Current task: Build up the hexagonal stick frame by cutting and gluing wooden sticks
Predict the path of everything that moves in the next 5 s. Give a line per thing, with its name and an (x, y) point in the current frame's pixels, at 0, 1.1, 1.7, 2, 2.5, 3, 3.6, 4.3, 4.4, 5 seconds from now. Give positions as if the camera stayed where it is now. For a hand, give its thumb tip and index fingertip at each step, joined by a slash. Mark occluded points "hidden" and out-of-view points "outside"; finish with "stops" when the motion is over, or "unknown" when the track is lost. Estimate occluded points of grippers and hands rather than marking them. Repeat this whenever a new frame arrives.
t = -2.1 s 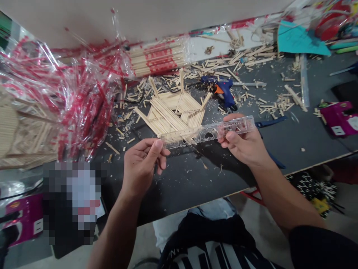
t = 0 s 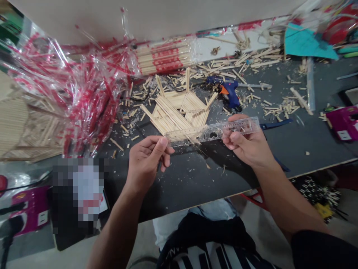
clear plastic ruler: (211, 132) (214, 136) (213, 136) (214, 136) (212, 134) (212, 134) (211, 133) (206, 151) (198, 150) (194, 225)
left hand: (171, 138)/(168, 145) (171, 139)/(171, 147) (171, 139)/(169, 147) (171, 140)/(169, 147) (171, 139)/(168, 147) (171, 139)/(168, 147) (170, 139)/(167, 147) (160, 164)/(139, 156) (133, 178)/(113, 167) (152, 242)/(143, 226)
right hand: (228, 133)/(229, 122) (228, 139)/(233, 126) (227, 139)/(233, 126) (228, 139)/(233, 126) (230, 137)/(232, 124) (230, 137)/(231, 124) (231, 136)/(230, 123) (238, 163)/(232, 137) (232, 161)/(231, 141) (193, 153)/(190, 144)

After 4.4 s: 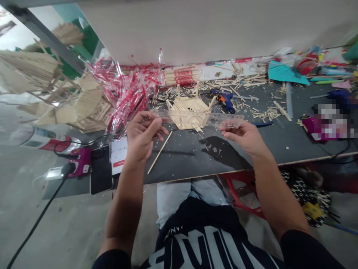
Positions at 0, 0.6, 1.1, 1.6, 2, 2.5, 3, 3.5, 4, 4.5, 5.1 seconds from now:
clear plastic ruler: (199, 120) (193, 180) (193, 178) (195, 162) (196, 153) (187, 156) (187, 157) (186, 160) stops
thin wooden stick: hidden hidden hidden (191, 123) (199, 139) (191, 143) (191, 147) (206, 142) (193, 146) (190, 143) (191, 148)
left hand: (167, 120)/(154, 120) (164, 181)/(156, 177) (165, 175)/(159, 174) (177, 136)/(173, 139) (184, 124)/(182, 122) (188, 130)/(185, 129) (187, 132)/(183, 131) (193, 135)/(187, 133) (200, 142)/(193, 140) (192, 133)/(187, 132) (192, 131)/(188, 132)
right hand: (222, 135)/(223, 126) (197, 136)/(195, 132) (185, 129)/(188, 128) (196, 129)/(196, 130) (206, 150)/(208, 154) (196, 158)/(200, 163) (197, 162)/(200, 166) (220, 145)/(222, 148) (190, 127)/(196, 131) (190, 148)/(190, 146) (190, 154)/(192, 160)

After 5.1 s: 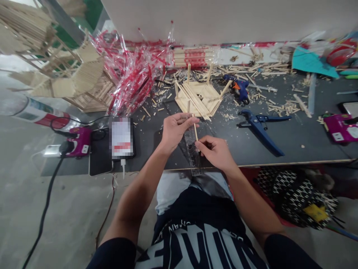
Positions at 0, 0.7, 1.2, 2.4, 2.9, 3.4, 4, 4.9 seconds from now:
clear plastic ruler: (192, 149) (192, 148) (192, 148) (191, 146) (189, 144) (188, 141) stops
thin wooden stick: (196, 137) (196, 137) (196, 137) (196, 135) (194, 135) (191, 131) stops
left hand: (201, 117)/(195, 118) (198, 116)/(194, 119) (198, 116)/(194, 119) (197, 115)/(192, 118) (194, 112)/(188, 115) (187, 107)/(183, 111) stops
right hand: (195, 143)/(196, 150) (196, 142)/(196, 148) (195, 142)/(195, 147) (195, 140)/(193, 143) (194, 141)/(191, 141) (191, 136)/(189, 137) stops

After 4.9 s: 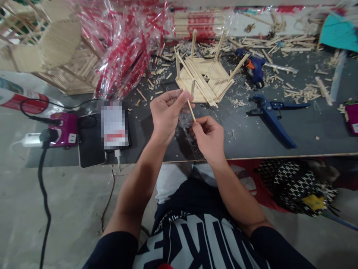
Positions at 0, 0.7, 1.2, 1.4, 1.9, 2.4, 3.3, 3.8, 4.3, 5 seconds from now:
clear plastic ruler: (189, 130) (190, 129) (176, 132) stops
thin wooden stick: (194, 118) (194, 118) (206, 113) (204, 121) (202, 121) (202, 117) (198, 106) (195, 108) (197, 111) (198, 110)
blue cutting pliers: (270, 117) (270, 117) (270, 117) (270, 117) (270, 117) (270, 114) (228, 125) (226, 118) (216, 122) (216, 121)
left hand: (191, 89)/(187, 94) (188, 89)/(185, 94) (185, 110)/(188, 100) (195, 120)/(195, 122) (193, 121)/(193, 123) (194, 117)/(195, 119) (186, 111)/(197, 106) (181, 115)/(191, 109) (187, 116)/(197, 108) (184, 118)/(197, 109)
right hand: (193, 123)/(193, 127) (194, 123)/(193, 127) (214, 123)/(212, 126) (211, 124)/(208, 129) (208, 123)/(205, 128) (269, 118)/(279, 104) (236, 136)/(239, 148) (236, 131)/(232, 147) (227, 138)/(211, 137) (226, 138)/(213, 126)

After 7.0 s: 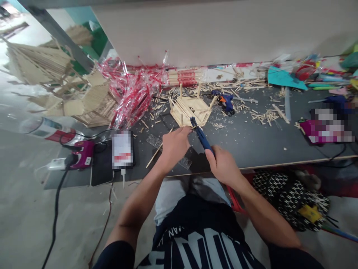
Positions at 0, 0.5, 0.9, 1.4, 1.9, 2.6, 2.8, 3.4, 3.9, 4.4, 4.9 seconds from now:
thin wooden stick: (190, 129) (179, 116) hidden hidden hidden hidden hidden hidden hidden hidden (194, 89)
blue cutting pliers: (202, 137) (231, 133) (251, 133) (255, 127) stops
blue hot glue gun: (225, 99) (225, 99) (225, 99) (225, 99) (225, 99) (235, 90) (233, 87) (228, 89) stops
left hand: (183, 134)/(190, 133) (173, 123)/(178, 123) (191, 108)/(194, 110) (195, 100)/(192, 105) (189, 104)/(190, 105) (190, 98)/(192, 99) (193, 100)/(195, 100) (193, 102)/(194, 102) (193, 102)/(194, 103) (193, 100)/(194, 101) (198, 90)/(194, 91)
right hand: (207, 147)/(209, 157) (230, 144)/(229, 146) (250, 141)/(263, 133) unknown

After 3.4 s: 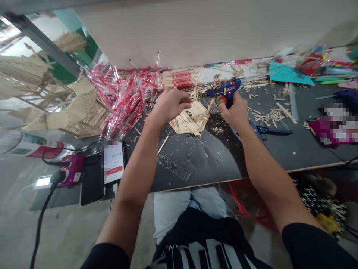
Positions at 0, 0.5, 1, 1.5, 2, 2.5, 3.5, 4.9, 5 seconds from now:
thin wooden stick: hidden hidden hidden (190, 92) (189, 90) (189, 90) (189, 87) (202, 116) (202, 116)
blue hot glue gun: (228, 90) (228, 90) (228, 91) (228, 92) (226, 92) (228, 91) (233, 88) (230, 97) (230, 97)
left hand: (190, 106)/(191, 107) (189, 106)/(191, 107) (190, 105)/(191, 105) (193, 93)/(190, 95) (191, 86)/(188, 91) (192, 87)/(187, 92) (192, 86)/(190, 88) (191, 115)/(194, 111) (190, 114)/(193, 110)
right hand: (221, 103)/(220, 95) (221, 102)/(220, 95) (220, 102)/(222, 95) (215, 103)/(222, 95) (218, 104)/(220, 95) (218, 103)/(223, 89) (222, 101)/(227, 95) (234, 100)/(230, 100) (234, 100)/(230, 99)

